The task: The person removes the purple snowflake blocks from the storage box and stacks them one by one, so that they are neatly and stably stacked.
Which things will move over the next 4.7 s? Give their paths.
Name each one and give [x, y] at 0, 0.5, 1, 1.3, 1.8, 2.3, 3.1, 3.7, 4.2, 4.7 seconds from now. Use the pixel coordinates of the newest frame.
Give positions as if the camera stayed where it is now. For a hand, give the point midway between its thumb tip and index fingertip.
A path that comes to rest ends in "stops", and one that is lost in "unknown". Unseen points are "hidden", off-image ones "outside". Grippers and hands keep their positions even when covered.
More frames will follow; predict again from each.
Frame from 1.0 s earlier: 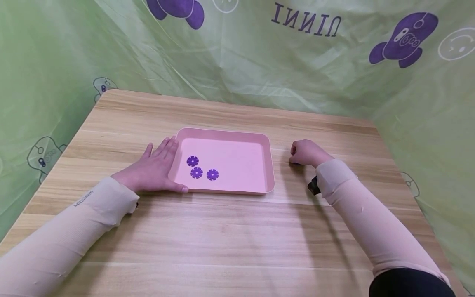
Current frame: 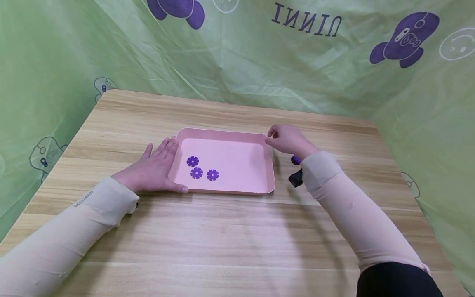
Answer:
purple snowflake block: [212, 175] [212, 175] [212, 175] [212, 175] [213, 176] [215, 177] [221, 169] [245, 154] [263, 146] [289, 143]
right hand: [268, 139] [236, 149] [212, 168] [211, 172] [214, 176] [213, 178] [223, 165] [246, 151] [265, 143] [293, 141]

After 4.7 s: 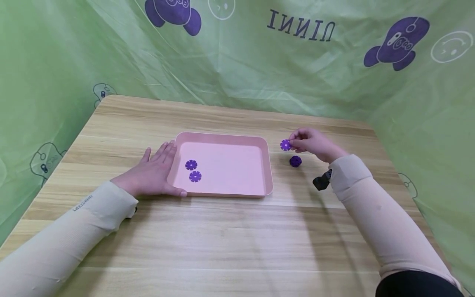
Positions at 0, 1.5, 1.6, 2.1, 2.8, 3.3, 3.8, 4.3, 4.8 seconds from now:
purple snowflake block: [286, 145] [299, 158] [299, 158] [297, 159] stops
right hand: [290, 143] [304, 157] [304, 157] [303, 158] [302, 157] [301, 152] [264, 138] [228, 138] [202, 149]

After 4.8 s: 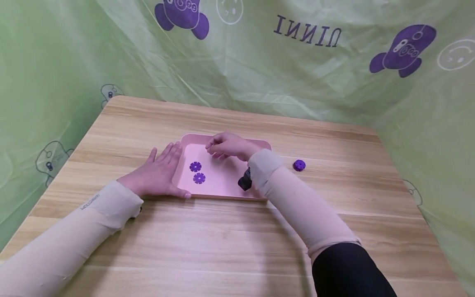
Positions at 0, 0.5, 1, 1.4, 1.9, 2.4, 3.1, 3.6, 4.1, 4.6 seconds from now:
purple snowflake block: [195, 167] [195, 167] [195, 166] [196, 165] [208, 158] [225, 152] [248, 150] [261, 153] [271, 151] [281, 151]
right hand: [207, 151] [197, 161] [195, 167] [197, 164] [210, 156] [228, 151] [251, 149] [265, 150] [274, 149] [286, 149]

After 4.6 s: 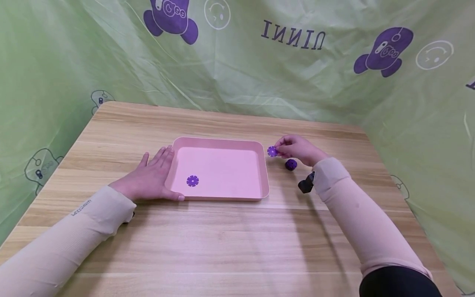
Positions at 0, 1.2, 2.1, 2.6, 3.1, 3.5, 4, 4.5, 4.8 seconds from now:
purple snowflake block: [272, 151] [292, 154] [293, 160] [293, 161] stops
right hand: [277, 149] [296, 151] [299, 158] [298, 160] [297, 160] [297, 160] [297, 159] [295, 151] [282, 146]

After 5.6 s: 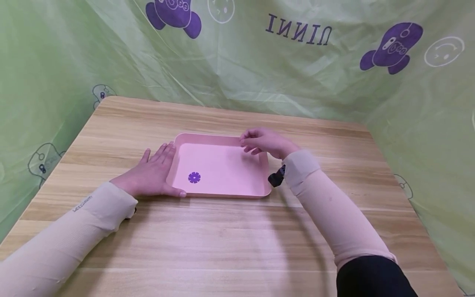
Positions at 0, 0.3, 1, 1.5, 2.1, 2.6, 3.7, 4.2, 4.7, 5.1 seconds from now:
purple snowflake block: [194, 177] [194, 177] [194, 177] [194, 177] [197, 176] [204, 164] [241, 149] [259, 147] [275, 149] [285, 149]
right hand: [240, 144] [222, 148] [199, 168] [194, 176] [199, 174] [207, 161] [244, 146] [262, 146] [280, 147] [290, 147]

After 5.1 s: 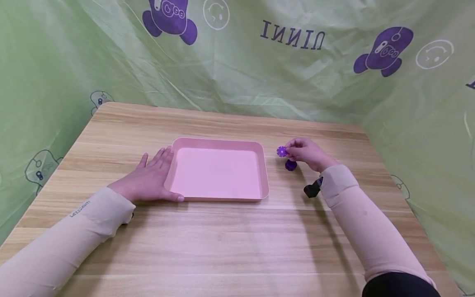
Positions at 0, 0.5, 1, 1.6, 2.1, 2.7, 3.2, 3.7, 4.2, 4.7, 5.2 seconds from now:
purple snowflake block: [282, 152] [292, 153] [293, 159] [292, 161] stops
right hand: [286, 150] [296, 152] [299, 157] [298, 160] [297, 160] [297, 160] [286, 164] [286, 164] [287, 162] [286, 166] [286, 165]

